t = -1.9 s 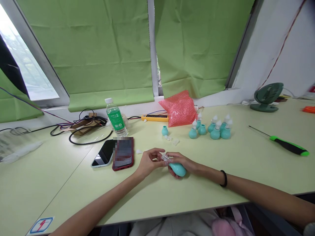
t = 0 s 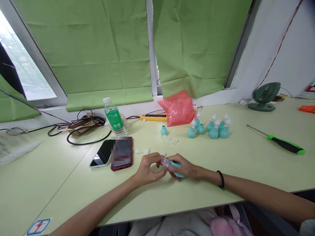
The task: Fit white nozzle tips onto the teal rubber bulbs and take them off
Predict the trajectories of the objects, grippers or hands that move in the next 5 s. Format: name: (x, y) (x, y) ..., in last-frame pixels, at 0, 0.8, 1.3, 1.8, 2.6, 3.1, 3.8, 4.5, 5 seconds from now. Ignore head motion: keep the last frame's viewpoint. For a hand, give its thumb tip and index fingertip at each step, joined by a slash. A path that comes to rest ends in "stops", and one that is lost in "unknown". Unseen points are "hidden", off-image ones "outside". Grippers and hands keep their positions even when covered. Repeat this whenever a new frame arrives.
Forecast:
teal rubber bulb: (178, 170) (184, 149) (180, 152) (178, 155) (172, 160) (173, 160) (174, 161) (227, 129) (227, 139)
clear plastic nozzle base: (166, 163) (183, 139) (175, 144) (171, 153) (167, 160) (167, 160) (169, 163) (230, 119) (230, 131)
white cone nozzle tip: (163, 153) (163, 153) (163, 155) (163, 157) (163, 160) (163, 160) (165, 163) (233, 114) (233, 128)
left hand: (165, 167)/(169, 165) (162, 158)/(164, 151) (162, 161)/(166, 159) (163, 160)/(163, 153) (162, 163)/(161, 165) (163, 161)/(162, 164) (165, 165)/(166, 168) (167, 163)/(172, 159) (167, 165)/(173, 163)
right hand: (168, 168)/(165, 170) (179, 142)/(181, 146) (172, 149)/(175, 150) (171, 158)/(172, 156) (169, 164)/(172, 160) (168, 164)/(172, 160) (170, 168)/(171, 163) (227, 120)/(231, 118) (227, 131)/(233, 128)

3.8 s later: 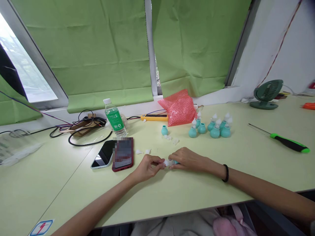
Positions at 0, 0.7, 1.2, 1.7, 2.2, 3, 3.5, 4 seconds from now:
teal rubber bulb: (175, 161) (228, 128) (228, 138) stops
clear plastic nozzle base: (170, 163) (232, 118) (232, 130) stops
white cone nozzle tip: (166, 163) (235, 113) (235, 127) stops
clear plastic nozzle base: (169, 138) (169, 138) (169, 138) (169, 138) (167, 143) (165, 157) stops
left hand: (166, 165)/(168, 168) (169, 163)/(173, 159) (168, 165)/(174, 163) (166, 166)/(171, 164) (156, 153)/(160, 151) (162, 157)/(164, 155) (165, 158)/(168, 155) (165, 158)/(169, 154)
right hand: (172, 168)/(173, 163) (229, 119)/(232, 117) (229, 130)/(234, 127) (173, 138)/(169, 132) (168, 146)/(162, 143) (167, 160)/(163, 157) (167, 160)/(163, 157) (168, 157)/(164, 158)

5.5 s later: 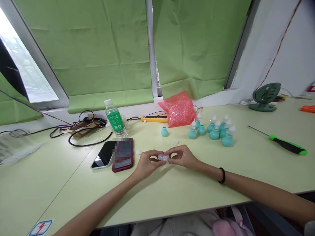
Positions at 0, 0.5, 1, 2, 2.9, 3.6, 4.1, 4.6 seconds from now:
clear plastic nozzle base: (165, 157) (165, 159) (166, 159) (166, 158) (167, 159) (166, 157) (158, 154) (157, 151)
left hand: (166, 162)/(166, 155) (166, 163)/(167, 157) (166, 162)/(168, 157) (165, 162)/(168, 156) (168, 162)/(169, 157) (167, 161)/(168, 155) (161, 156)/(159, 154) (159, 153)/(160, 146)
right hand: (168, 160)/(163, 155) (169, 162)/(163, 156) (169, 162)/(164, 156) (170, 164)/(165, 156) (169, 158)/(166, 156) (169, 157)/(167, 156) (166, 142)/(164, 129) (165, 135)/(164, 127)

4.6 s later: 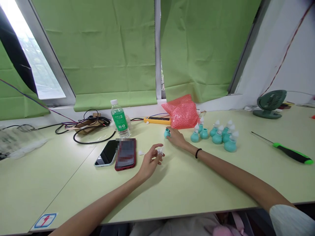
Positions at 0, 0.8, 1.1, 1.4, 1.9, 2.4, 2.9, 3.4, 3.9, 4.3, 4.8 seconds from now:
teal rubber bulb: (167, 133) (173, 156) (176, 155) (177, 155) (177, 156) (180, 156) (180, 161) (180, 162) (179, 161) (179, 162) (177, 159)
clear plastic nozzle base: (160, 151) (162, 152) (167, 154) (166, 153) (165, 153) (167, 157) (168, 161) (168, 162) (167, 160) (165, 159) (170, 151)
white cone nozzle tip: (151, 152) (151, 152) (151, 152) (151, 152) (151, 152) (151, 152) (151, 152) hidden hidden hidden (159, 149)
left hand: (162, 154)/(163, 147) (164, 153)/(163, 153) (166, 156)/(166, 154) (166, 155)/(165, 156) (167, 155)/(165, 152) (168, 160)/(168, 156) (169, 166)/(170, 159) (169, 164)/(170, 161) (170, 162)/(169, 160) (169, 162)/(169, 157) (161, 149)/(162, 143)
right hand: (168, 136)/(167, 129) (175, 161)/(171, 155) (175, 160)/(171, 153) (176, 159)/(172, 153) (177, 156)/(171, 151) (175, 153)/(172, 156) (173, 153)/(172, 162) (174, 157)/(172, 159) (171, 171)/(171, 158) (174, 156)/(170, 159) (175, 154)/(170, 152)

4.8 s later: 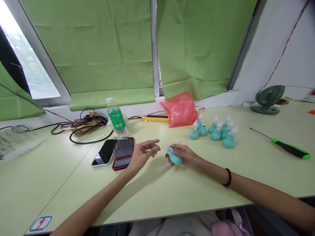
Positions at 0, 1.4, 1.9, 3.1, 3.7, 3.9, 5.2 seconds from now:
teal rubber bulb: (175, 157) (177, 154) (180, 155) (179, 156) (174, 136) (175, 130) (179, 133)
clear plastic nozzle base: (168, 149) (166, 152) (168, 153) (166, 156) (174, 129) (175, 124) (179, 127)
white cone nozzle tip: (157, 148) (156, 150) (159, 152) (160, 156) (173, 124) (174, 119) (179, 123)
clear plastic nozzle base: (176, 143) (176, 143) (176, 143) (176, 143) (176, 143) (176, 143) (170, 158)
left hand: (158, 147)/(159, 142) (161, 154)/(157, 148) (163, 156)/(162, 152) (162, 161)/(162, 157) (145, 149)/(146, 143) (144, 153)/(144, 151) (160, 154)/(161, 155)
right hand: (173, 153)/(168, 151) (172, 157)/(169, 151) (174, 159)/(171, 151) (173, 161)/(171, 155) (175, 133)/(170, 121) (175, 127)/(172, 121) (171, 160)/(166, 156)

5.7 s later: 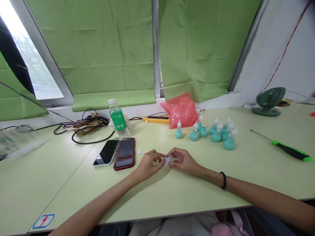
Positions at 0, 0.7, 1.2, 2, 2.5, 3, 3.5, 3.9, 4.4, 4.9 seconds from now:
clear plastic nozzle base: (169, 159) (170, 159) (170, 160) (170, 158) (170, 155) (173, 153) (168, 159) (166, 164) (165, 162) (164, 160)
left hand: (164, 160)/(167, 158) (166, 161)/(169, 161) (167, 163)/(169, 161) (166, 161)/(172, 157) (161, 156)/(167, 150) (148, 153)/(150, 153) (166, 165)/(168, 154) (171, 167)/(171, 163) (169, 167)/(168, 161) (167, 165)/(167, 157)
right hand: (170, 165)/(169, 158) (170, 164)/(169, 157) (170, 166)/(168, 159) (172, 162)/(171, 156) (171, 158)/(169, 153) (173, 156)/(173, 150) (171, 162)/(169, 158) (171, 169)/(167, 163) (202, 125)/(201, 122) (205, 133)/(206, 130)

